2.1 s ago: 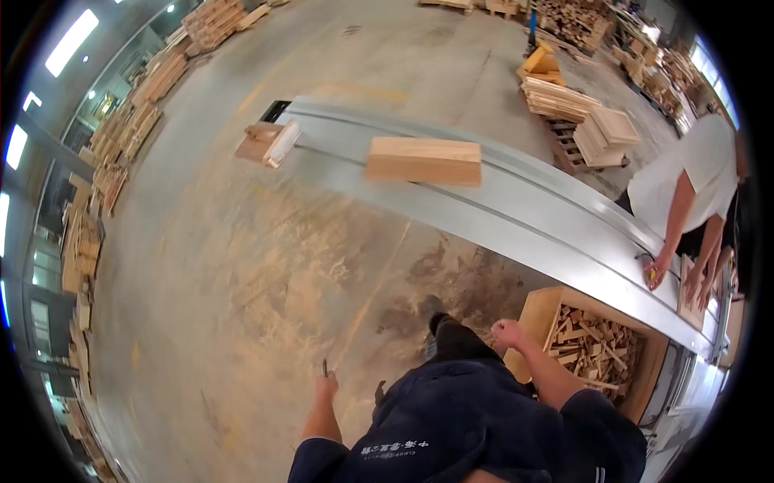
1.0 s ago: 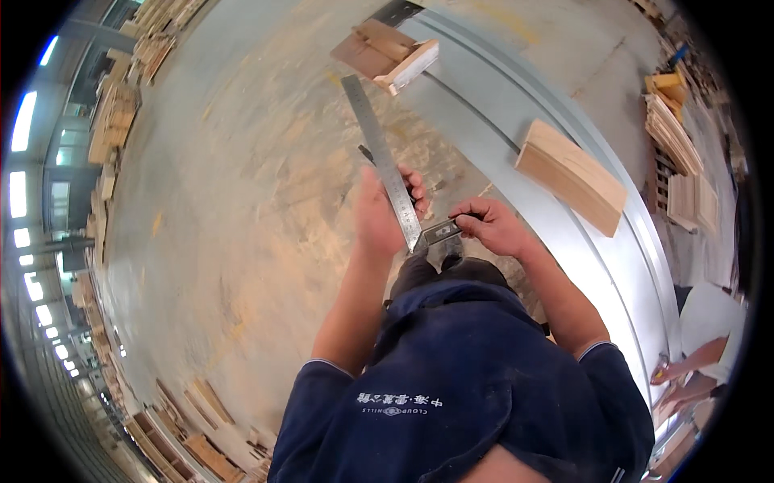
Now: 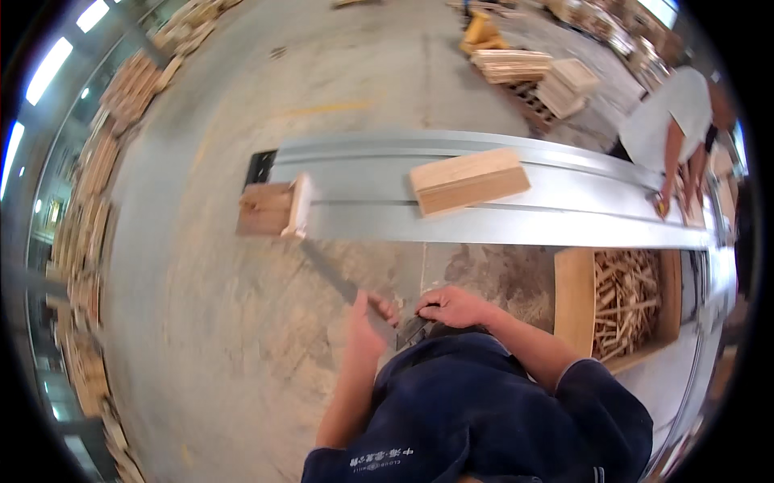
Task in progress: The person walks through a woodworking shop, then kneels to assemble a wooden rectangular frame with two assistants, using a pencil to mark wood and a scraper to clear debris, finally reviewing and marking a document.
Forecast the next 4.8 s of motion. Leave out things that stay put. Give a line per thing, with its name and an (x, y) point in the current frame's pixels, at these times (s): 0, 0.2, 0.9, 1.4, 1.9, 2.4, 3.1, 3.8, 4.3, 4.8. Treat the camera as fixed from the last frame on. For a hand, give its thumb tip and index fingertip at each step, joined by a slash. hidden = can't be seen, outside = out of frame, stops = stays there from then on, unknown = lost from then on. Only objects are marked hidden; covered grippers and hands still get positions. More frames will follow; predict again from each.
steel try square with black handle: (357, 296) (356, 300) (360, 353) (366, 368) (368, 390) (293, 390) (300, 432) (155, 425) (143, 439) (139, 451)
left hand: (360, 291)/(375, 301) (357, 290)/(367, 305) (370, 364)/(373, 371) (383, 373)/(389, 380) (389, 390)/(394, 396) (305, 391)/(315, 393) (304, 428)/(315, 426) (164, 434)/(164, 434) (151, 444)/(154, 446) (147, 459)/(150, 461)
right hand: (424, 311)/(420, 311) (428, 301)/(427, 293) (460, 256)/(458, 246) (428, 171)/(428, 146) (429, 183)/(418, 172) (324, 267)/(329, 260) (182, 352)/(186, 350) (164, 439)/(171, 440) (144, 444)/(147, 448) (128, 438)/(129, 440)

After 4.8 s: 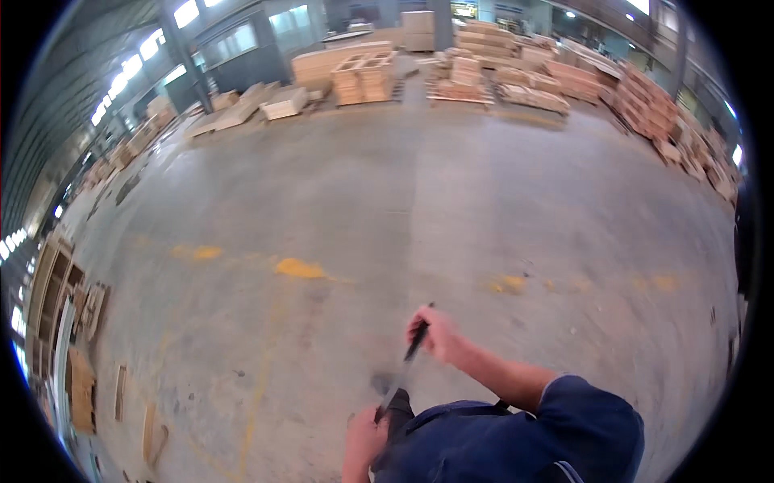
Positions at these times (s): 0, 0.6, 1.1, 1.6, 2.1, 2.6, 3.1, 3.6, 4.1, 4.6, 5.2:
steel try square with black handle: (400, 374) (289, 277) (205, 260) (248, 233) (213, 254) (183, 272) (174, 305) (167, 343) (167, 408) (191, 457) outside
black marker pen: hidden (284, 247) (210, 250) (251, 223) (211, 251) (177, 277) (171, 301) (159, 332) (159, 397) (178, 444) outside
left hand: (390, 413)/(383, 414) (284, 294)/(283, 295) (200, 259)/(197, 263) (99, 239)/(95, 240) (73, 217)/(67, 216) (72, 235)/(68, 235) (65, 269)/(61, 268) (57, 325)/(53, 326) (51, 388)/(48, 390) unknown
right hand: (418, 316)/(417, 325) (285, 248)/(287, 254) (208, 252)/(212, 253) (247, 227)/(253, 227) (185, 248)/(188, 246) (179, 276)/(183, 275) (172, 304)/(176, 299) (160, 334)/(164, 330) (160, 397)/(163, 393) (182, 445)/(183, 440) outside

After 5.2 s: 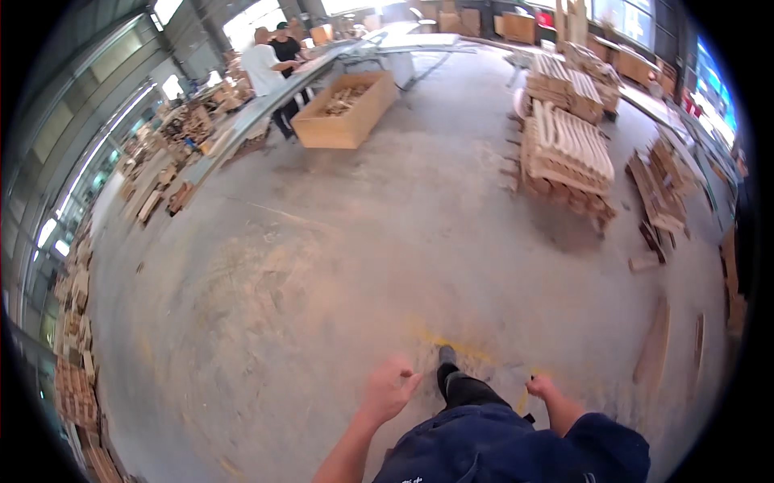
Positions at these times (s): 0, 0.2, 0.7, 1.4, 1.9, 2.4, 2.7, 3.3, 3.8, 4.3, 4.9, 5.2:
steel try square with black handle: (512, 360) (499, 337) (459, 272) (412, 198) (407, 166) (385, 147) (369, 136) (344, 119) (323, 113) (306, 113) (278, 113) (279, 111)
black marker pen: (532, 379) (517, 342) (476, 274) (429, 199) (410, 167) (395, 143) (378, 135) (353, 117) hidden hidden hidden (277, 112)
left hand: (417, 375)/(410, 375) (381, 351)/(376, 352) (362, 387)/(361, 392) (313, 247)/(314, 254) (321, 242)/(322, 247) (306, 193)/(308, 197) (290, 186)/(292, 188) (292, 174)/(290, 175) (282, 153)/(284, 156) (276, 134)/(275, 139) (279, 117)/(278, 116) (279, 114)/(279, 116)
right hand: (525, 382)/(531, 387) (510, 346)/(516, 354) (470, 277)/(475, 286) (424, 201)/(429, 208) (415, 173)/(416, 177) (390, 147)/(395, 149) (372, 135)/(379, 140) (349, 116)/(355, 120) (325, 111)/(333, 113) (308, 110)/(317, 113) (274, 106)/(280, 111) (273, 107)/(278, 111)

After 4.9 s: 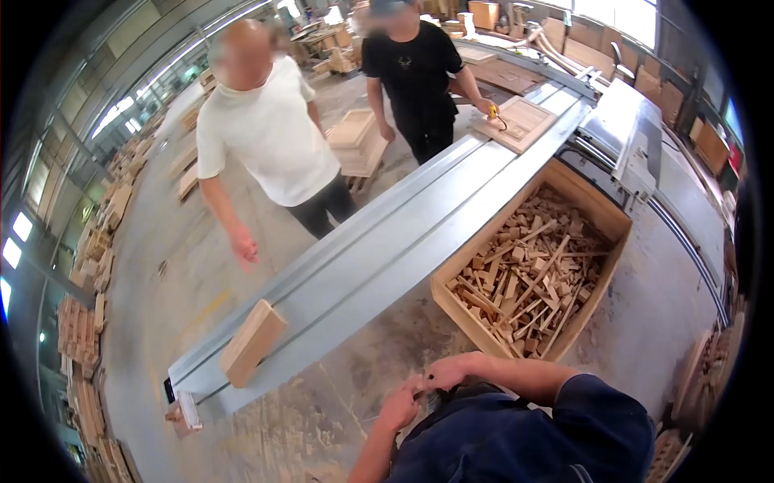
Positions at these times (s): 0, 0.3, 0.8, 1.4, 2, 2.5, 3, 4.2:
steel try square with black handle: (423, 392) (427, 398) (414, 443) outside outside outside hidden hidden
black marker pen: hidden (420, 400) (413, 436) outside hidden hidden outside hidden
left hand: (420, 395)/(421, 380) (424, 406)/(421, 399) (420, 443)/(416, 439) outside outside outside outside unknown
right hand: (421, 388)/(431, 387) (416, 388)/(426, 394) (406, 430)/(413, 433) outside outside outside outside unknown

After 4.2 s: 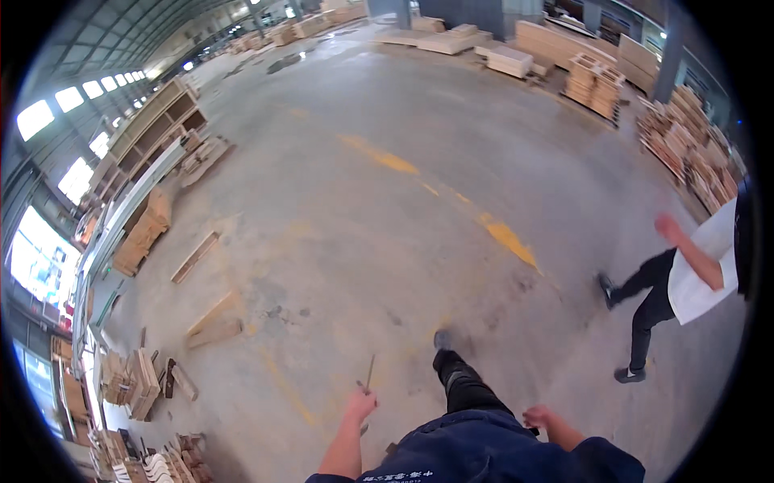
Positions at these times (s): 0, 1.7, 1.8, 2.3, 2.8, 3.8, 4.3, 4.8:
steel try square with black handle: (369, 377) (292, 153) (288, 141) (285, 104) (285, 93) (271, 84) (261, 72) (254, 77)
black marker pen: (362, 388) hidden hidden hidden hidden hidden (261, 72) (252, 77)
left hand: (373, 394)/(374, 396) (293, 155)/(293, 157) (290, 142)/(290, 144) (287, 105)/(288, 107) (288, 92)/(287, 95) (274, 83)/(273, 84) (264, 71)/(264, 72) (256, 76)/(255, 77)
right hand: (524, 417)/(523, 421) (347, 98)/(350, 101) (346, 101)/(350, 103) (341, 91)/(344, 94) (327, 71)/(329, 71) (299, 62)/(300, 63) (285, 60)/(286, 61) (264, 56)/(266, 57)

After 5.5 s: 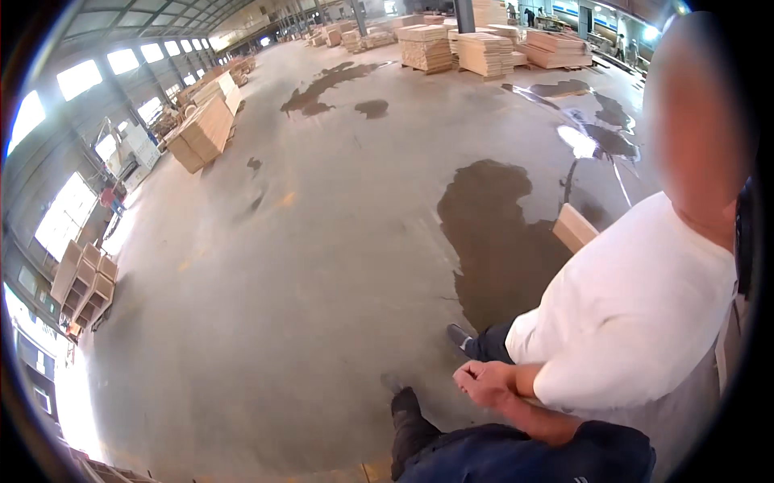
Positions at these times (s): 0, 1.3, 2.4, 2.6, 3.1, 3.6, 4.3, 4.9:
steel try square with black handle: hidden (242, 194) (249, 121) (252, 117) (251, 105) (249, 96) (258, 84) (263, 75)
black marker pen: hidden hidden (246, 121) (251, 118) (249, 106) (249, 97) (256, 85) hidden
left hand: outside (245, 198)/(244, 200) (250, 122)/(249, 123) (253, 119)/(252, 120) (248, 110)/(247, 111) (250, 97)/(251, 98) (257, 85)/(257, 86) (261, 80)/(261, 82)
right hand: (458, 377)/(458, 376) (261, 78)/(266, 72) (268, 71)/(272, 67) (269, 68)/(274, 65) (261, 64)/(265, 61) (264, 60)/(268, 57) (270, 68)/(272, 66) (275, 52)/(278, 50)

